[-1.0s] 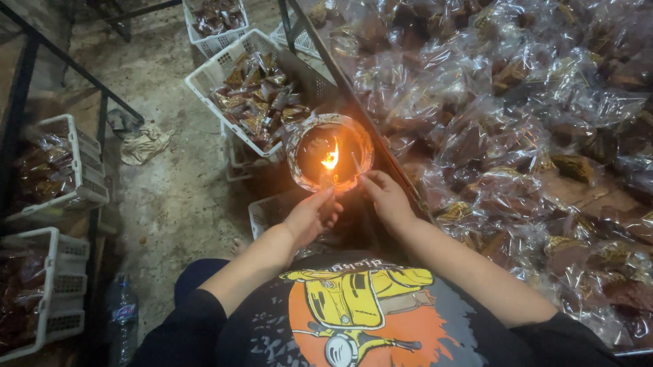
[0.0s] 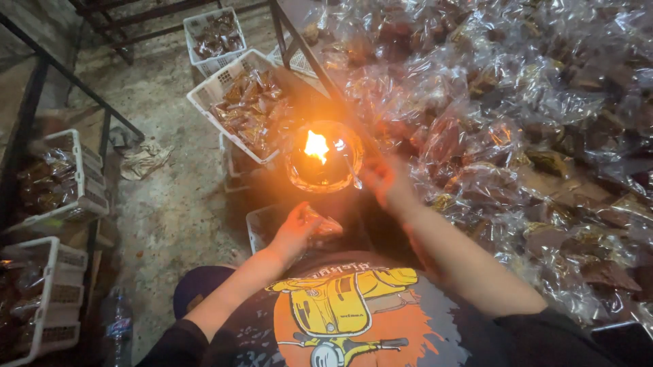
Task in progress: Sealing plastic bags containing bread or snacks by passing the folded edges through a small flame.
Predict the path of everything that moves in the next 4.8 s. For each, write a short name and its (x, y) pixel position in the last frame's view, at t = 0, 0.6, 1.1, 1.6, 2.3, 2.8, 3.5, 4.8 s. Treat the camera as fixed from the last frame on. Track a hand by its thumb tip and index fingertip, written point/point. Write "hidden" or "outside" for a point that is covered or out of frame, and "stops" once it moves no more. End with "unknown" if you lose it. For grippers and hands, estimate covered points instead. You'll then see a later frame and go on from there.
clear bag of brown snack: hidden (449, 140) (327, 223) (331, 217) (333, 217) (330, 213) (339, 211) hidden
clear bag of brown snack: (424, 183) (424, 183) (424, 183) (424, 183) (424, 183) (424, 183) (424, 183) (315, 212)
left hand: (337, 217)/(319, 201) (322, 222)/(315, 214) (329, 219)/(327, 206) (331, 222)/(323, 209) (347, 235)/(333, 216) (338, 218)/(341, 219) (336, 222)/(334, 207) (320, 215)/(318, 201)
right hand: (360, 172)/(365, 172) (424, 140)/(448, 143) (327, 199)/(310, 195) (328, 216)/(337, 178) (327, 194)/(328, 201) (373, 165)/(368, 166) (340, 180)/(339, 187) (316, 214)/(317, 207)

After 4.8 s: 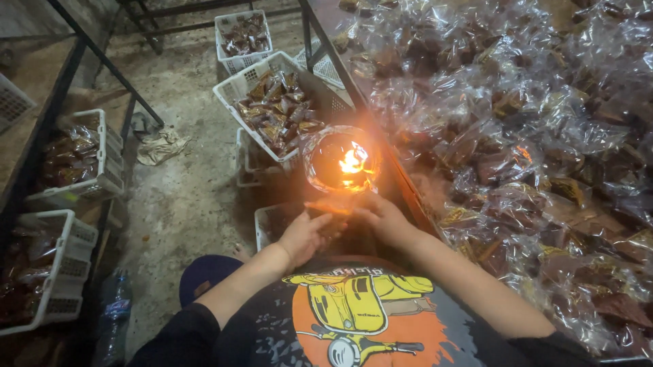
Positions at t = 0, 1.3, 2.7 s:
left hand: (333, 214)/(332, 201) (346, 195)/(349, 203) (313, 220)/(287, 222)
right hand: (332, 212)/(333, 206) (377, 180)/(378, 176) (358, 209)/(360, 209)

